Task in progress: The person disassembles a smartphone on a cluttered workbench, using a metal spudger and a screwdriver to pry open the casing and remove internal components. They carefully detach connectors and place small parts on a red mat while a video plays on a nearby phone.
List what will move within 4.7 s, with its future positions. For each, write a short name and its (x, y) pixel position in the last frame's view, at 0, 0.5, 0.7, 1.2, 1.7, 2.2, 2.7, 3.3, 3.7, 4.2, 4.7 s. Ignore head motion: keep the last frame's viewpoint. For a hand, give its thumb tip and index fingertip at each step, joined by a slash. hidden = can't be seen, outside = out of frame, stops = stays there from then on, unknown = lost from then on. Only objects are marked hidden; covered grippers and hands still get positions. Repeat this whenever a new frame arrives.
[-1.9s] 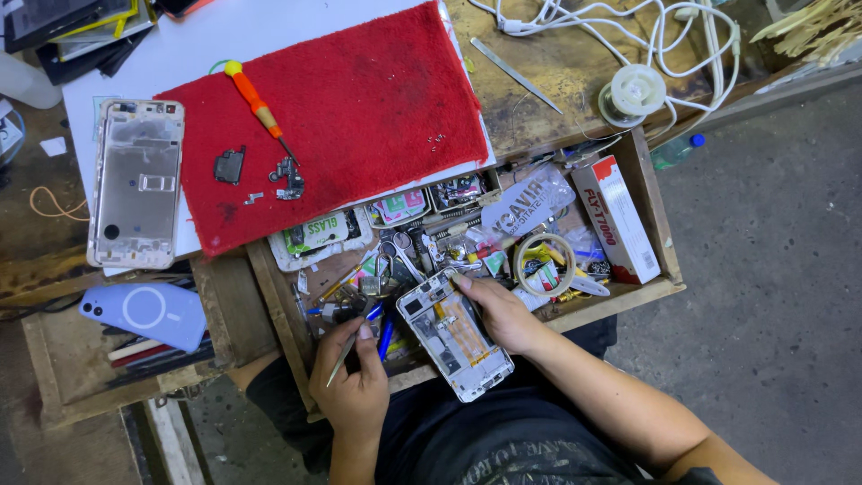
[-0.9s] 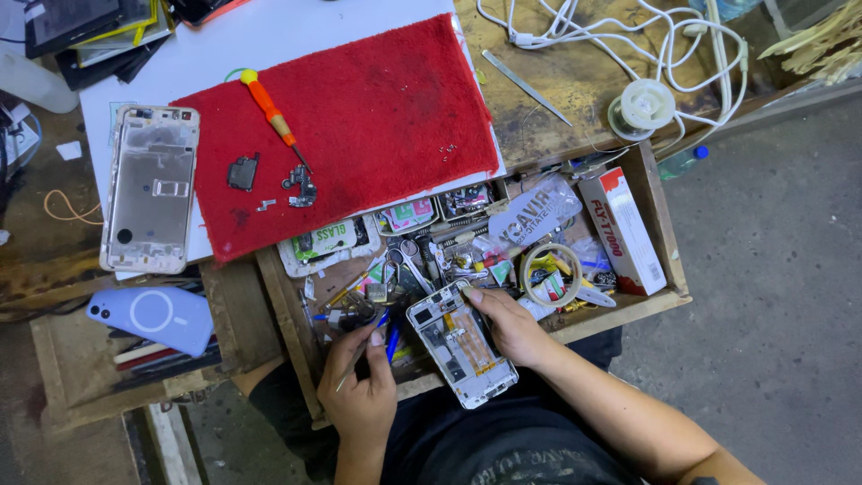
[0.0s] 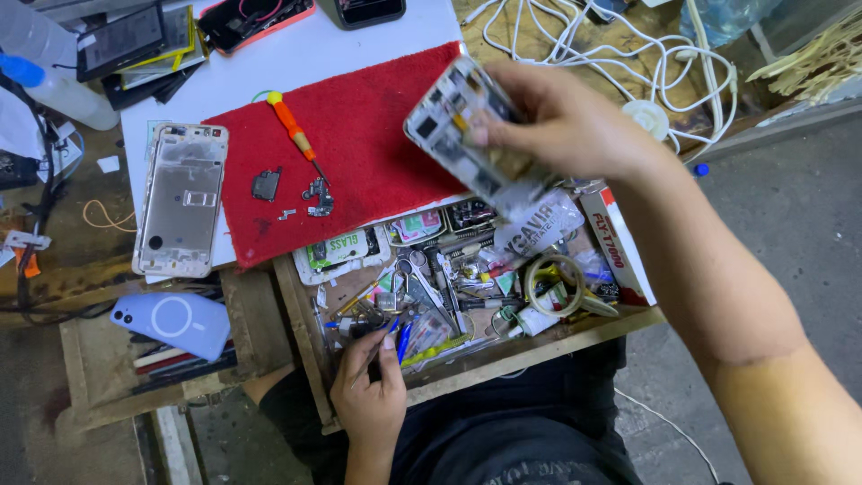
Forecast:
opened smartphone screen chassis: (482, 139) (437, 91) stops
small dark circuit board: (319, 197) (319, 197) (319, 197) (315, 193) (412, 300) (469, 349) (465, 365) (465, 370) (467, 371) (473, 369) (476, 380)
flat metal spudger: (368, 360) (368, 357) (373, 356) (370, 355) hidden hidden hidden hidden hidden (424, 386) (389, 421)
left hand: (386, 341)/(381, 334) (386, 340)/(380, 333) (387, 339)/(382, 331) (387, 338)/(382, 330) (374, 348)/(380, 333) (469, 367)/(446, 345) (468, 382)/(442, 358) (468, 386)/(441, 361) (469, 388)/(442, 363) (413, 420)/(425, 379) (412, 405)/(405, 398)
right hand: (471, 142)/(452, 97) (407, 73)/(378, 22) (369, 144)/(359, 96) (314, 215)/(314, 179) (422, 299)/(413, 283) (482, 349)/(475, 335) (497, 351)/(477, 350) (498, 356)/(478, 353) (499, 358)/(479, 356) (488, 378)/(476, 365) (491, 392)/(481, 356)

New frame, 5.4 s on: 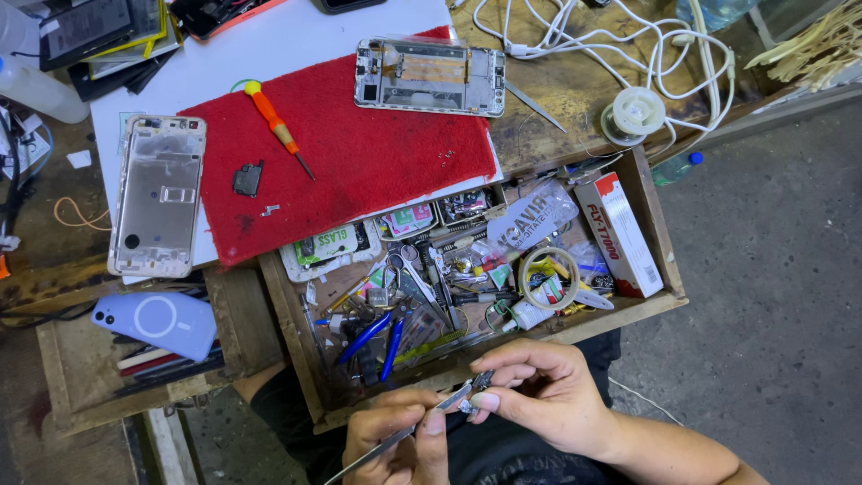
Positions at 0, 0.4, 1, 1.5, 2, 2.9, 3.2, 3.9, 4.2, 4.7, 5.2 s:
flat metal spudger: (397, 436) (400, 438) (402, 438) (389, 431) (393, 438) (388, 424) (391, 421) (454, 449) (466, 448) (474, 446) (479, 444)
left hand: (435, 413)/(411, 410) (437, 415)/(413, 412) (436, 415)/(413, 415) (426, 411)/(405, 407) (425, 414)/(402, 411) (421, 407)/(403, 402) (421, 404)/(405, 400) (460, 410)/(459, 381) (460, 406)/(459, 379) (465, 418)/(461, 385) (473, 409)/(462, 385)
right hand: (490, 399)/(476, 369) (489, 400)/(475, 370) (484, 399)/(472, 371) (483, 400)/(468, 373) (482, 403)/(468, 371) (483, 399)/(469, 372) (479, 397)/(465, 372) (494, 375)/(474, 352) (493, 368)/(478, 357) (488, 377)/(478, 369) (482, 381)/(472, 372)

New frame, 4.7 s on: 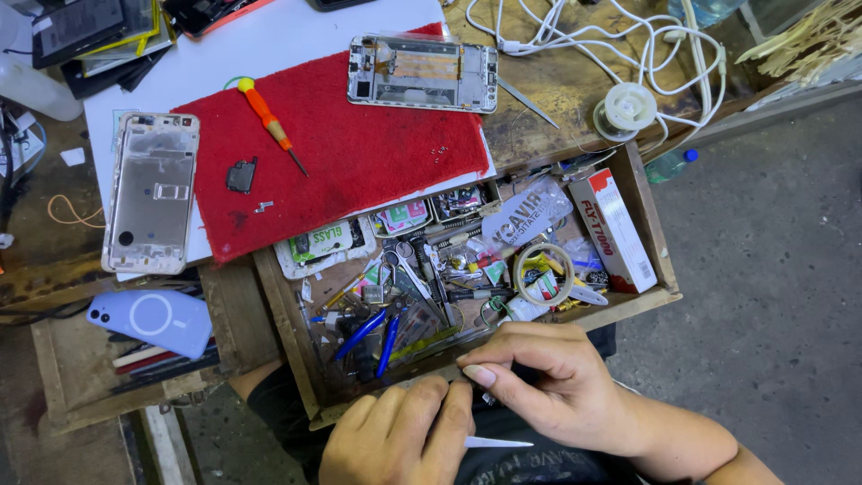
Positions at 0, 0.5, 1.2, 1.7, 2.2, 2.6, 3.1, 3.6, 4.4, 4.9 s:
small dark circuit board: (474, 385) (474, 393) (475, 397) (473, 377) (469, 362) (463, 365) (460, 369) (455, 377) (460, 375) (466, 371)
flat metal spudger: (469, 442) (474, 440) (434, 434) (393, 432) (442, 441) (442, 426) (445, 423) (447, 429) (383, 401) (354, 420)
left hand: (460, 414)/(456, 381) (468, 405)/(456, 381) (465, 409)/(448, 395) (435, 400)/(425, 394) (453, 386)/(444, 370) (451, 376)/(443, 358) (450, 378)/(441, 361) (444, 387)/(433, 372) (409, 395)/(411, 392) (373, 397)/(395, 389)
right hand: (482, 373)/(472, 365) (476, 377)/(467, 368) (484, 384)/(470, 377) (492, 372)/(473, 351) (490, 375)/(483, 349) (482, 387)/(474, 353) (478, 394)/(469, 359) (475, 401)/(461, 367) (482, 382)/(467, 368) (479, 381)/(467, 359)

